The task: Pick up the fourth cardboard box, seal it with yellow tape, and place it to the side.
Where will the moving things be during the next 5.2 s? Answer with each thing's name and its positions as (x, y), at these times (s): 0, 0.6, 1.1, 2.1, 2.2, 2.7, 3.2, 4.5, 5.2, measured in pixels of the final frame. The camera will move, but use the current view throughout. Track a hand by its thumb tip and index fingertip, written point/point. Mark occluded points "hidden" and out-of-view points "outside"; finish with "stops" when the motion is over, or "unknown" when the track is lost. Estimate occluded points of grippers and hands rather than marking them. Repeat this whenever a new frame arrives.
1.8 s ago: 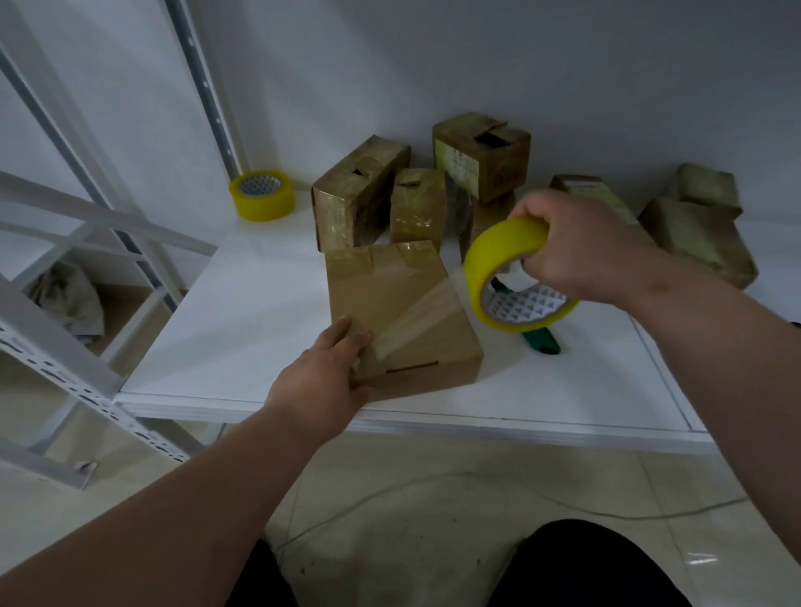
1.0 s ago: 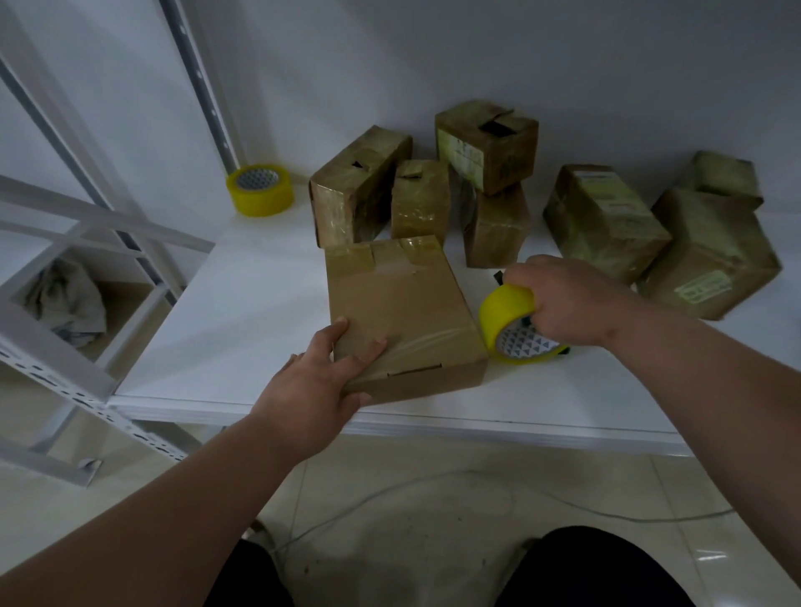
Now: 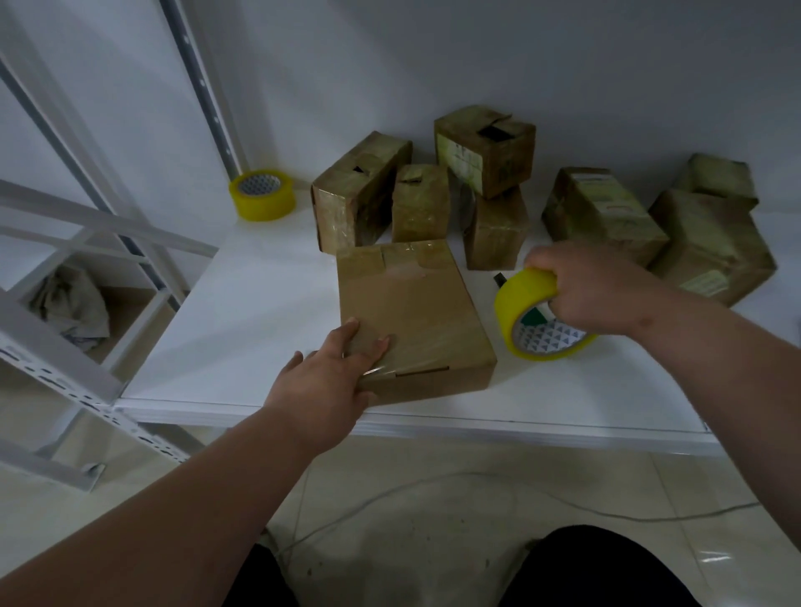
flat cardboard box with white label: (413, 320) (412, 315) (408, 313) (392, 316) (389, 313) (366, 308) (392, 332) (407, 325) (407, 325)
yellow tape roll: (543, 314) (528, 345) (530, 344) (471, 246) (527, 254) (448, 326) (356, 352) (528, 358) (552, 347)
left hand: (374, 387)/(384, 325) (442, 397)/(441, 325) (451, 376)/(458, 313) (416, 383)/(392, 278) (407, 386)/(381, 279) (389, 380)/(327, 263) (365, 437)/(333, 341) (373, 403)/(336, 309) (394, 399)/(386, 328)
right hand: (552, 304)/(526, 279) (539, 337)/(522, 314) (530, 350)/(532, 320) (480, 259)/(455, 182) (534, 258)/(500, 183) (460, 306)/(436, 258) (345, 349)/(354, 288) (542, 346)/(494, 301) (478, 399)/(459, 324)

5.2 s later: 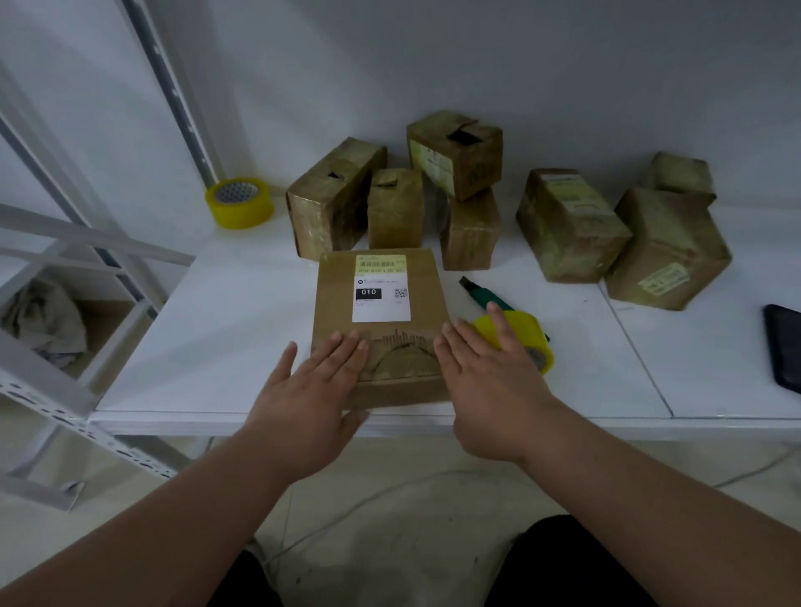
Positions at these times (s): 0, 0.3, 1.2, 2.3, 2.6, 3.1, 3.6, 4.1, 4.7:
flat cardboard box with white label: (382, 325) (378, 325) (390, 316) (396, 307) (394, 315) (394, 315) (391, 306) stops
yellow tape roll: (521, 343) (496, 354) (445, 402) (400, 432) (388, 437) (382, 448) (368, 429) (341, 406) (350, 428)
left hand: (371, 400)/(361, 330) (349, 384)/(354, 330) (331, 346)/(339, 319) (341, 333)/(314, 287) (306, 333)/(302, 348) (370, 399)/(376, 401) (360, 373)/(361, 371) (343, 362)/(353, 360) (341, 377)/(344, 377)
right hand: (452, 396)/(433, 324) (504, 376)/(479, 301) (438, 411)/(427, 349) (397, 414)/(394, 423) (378, 423)/(377, 429) (368, 441)/(369, 434) (411, 346)/(414, 297) (415, 331)/(421, 310) (430, 309)/(430, 295)

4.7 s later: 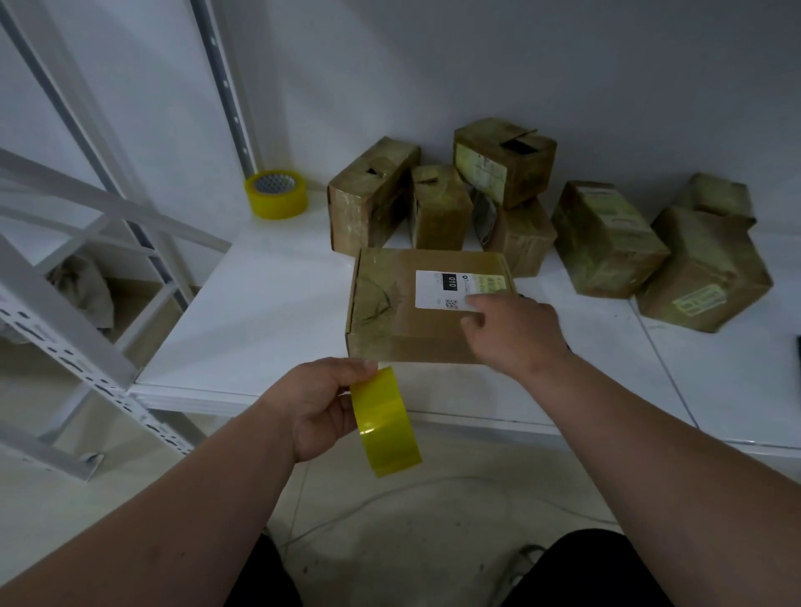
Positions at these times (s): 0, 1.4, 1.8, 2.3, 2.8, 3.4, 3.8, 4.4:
yellow tape roll: (384, 421) (382, 430) (383, 431) (391, 425) (367, 430) (365, 443) (350, 444) (294, 407)
green utility knife: hidden (455, 325) (420, 345) (409, 355) (473, 383) (544, 378) stops
left hand: (379, 371)/(380, 371) (378, 384)/(385, 385) (380, 382)/(381, 381) (379, 380)/(384, 377) (362, 388)/(361, 374) (382, 378)/(373, 386) (369, 377)/(366, 385) (303, 337)/(311, 347)
right hand: (467, 311)/(465, 297) (461, 330)/(451, 324) (432, 337)/(433, 336) (423, 343)/(433, 349) (493, 380)/(494, 383) (442, 369)/(433, 341) (365, 377)/(359, 374) (323, 342)/(314, 338)

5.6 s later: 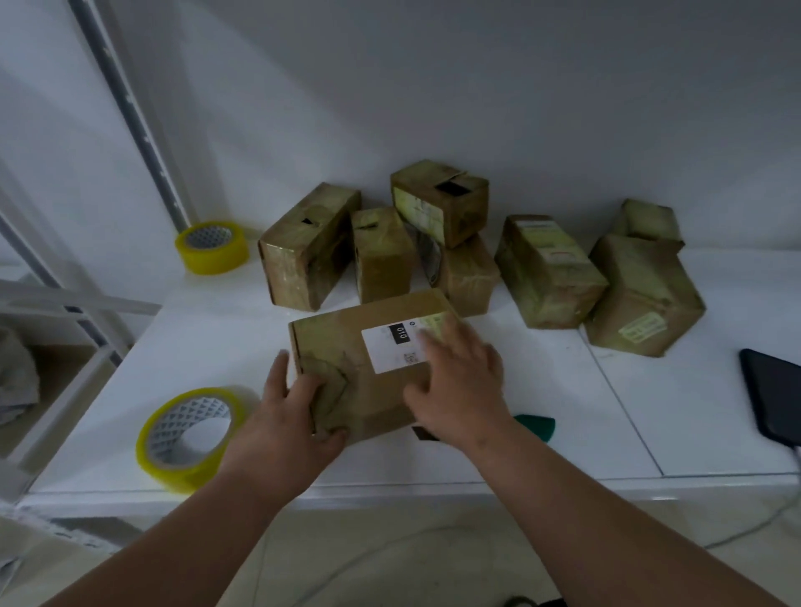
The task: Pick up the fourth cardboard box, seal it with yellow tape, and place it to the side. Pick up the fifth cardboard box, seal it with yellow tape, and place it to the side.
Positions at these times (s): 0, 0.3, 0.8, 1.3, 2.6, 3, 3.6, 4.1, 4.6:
flat cardboard box with white label: (382, 363) (390, 363) (492, 277) (656, 249) stops
long cardboard box with shipping label: (459, 273) (459, 273) (459, 273) (459, 273) (462, 321) (384, 375) (357, 451) stops
left hand: (346, 435)/(320, 382) (327, 412)/(307, 359) (418, 351)/(390, 256) (460, 341)/(443, 264) (402, 369)/(373, 309) (335, 344)/(295, 315) (319, 470)/(302, 400) (343, 460)/(337, 398) (344, 477)/(347, 406)
right hand: (407, 381)/(418, 325) (465, 347)/(478, 346) (607, 307)/(606, 290) (592, 278)/(592, 279) (490, 324)/(512, 314) (452, 401)/(463, 327) (461, 489)/(444, 386) (377, 446)/(372, 414) (372, 426)/(370, 425)

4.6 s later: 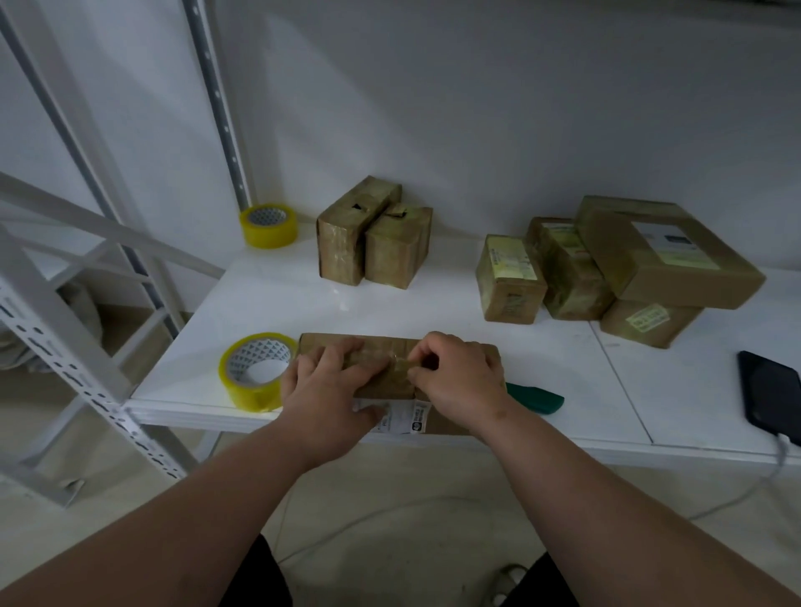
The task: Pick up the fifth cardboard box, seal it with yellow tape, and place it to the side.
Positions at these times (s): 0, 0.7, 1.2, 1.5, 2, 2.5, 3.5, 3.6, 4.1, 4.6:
yellow tape roll: (260, 369) (260, 369) (260, 369) (260, 369) (260, 369) (260, 369) (248, 358) (244, 339) (315, 342) (356, 393)
green utility knife: (526, 398) (526, 398) (526, 398) (526, 398) (514, 391) (515, 362) (552, 386) stops
long cardboard box with shipping label: (398, 382) (394, 382) (397, 380) (395, 379) (399, 377) (409, 369) stops
left hand: (383, 403)/(389, 349) (390, 412)/(400, 344) (395, 411)/(399, 345) (393, 398)/(400, 346) (391, 390)/(385, 316) (403, 375)/(399, 318) (238, 370)/(246, 352) (238, 362)/(236, 342) (261, 315)/(237, 278) (304, 338)/(308, 356)
right hand: (410, 364)/(409, 362) (422, 383)/(431, 320) (416, 411)/(406, 343) (446, 380)/(435, 330) (513, 398)/(509, 377) (527, 344)/(526, 341) (334, 353)/(327, 342) (311, 348)/(311, 339) (309, 352)/(300, 347) (338, 401)/(338, 404)

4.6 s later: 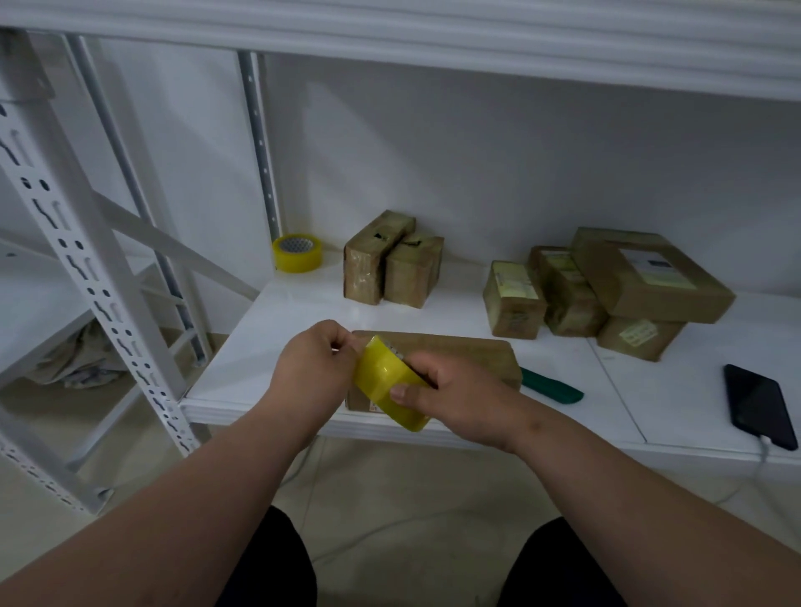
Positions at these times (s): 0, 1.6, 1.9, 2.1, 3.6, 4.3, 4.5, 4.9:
yellow tape roll: (393, 382) (556, 347) (559, 351) (555, 352) (550, 353) (545, 349) stops
left hand: (352, 336)/(356, 351) (332, 343)/(335, 354) (334, 341)/(334, 354) (330, 342)/(330, 352) (426, 386)/(416, 328) (463, 388)/(450, 339) (464, 370)/(452, 335) (466, 379)/(463, 332)
right hand: (384, 381)/(384, 383) (523, 321)/(526, 323) (518, 324)/(527, 329) (512, 327)/(524, 330) (499, 324)/(517, 326) (507, 327)/(508, 319) (523, 325)/(515, 310) (553, 351)/(540, 326)

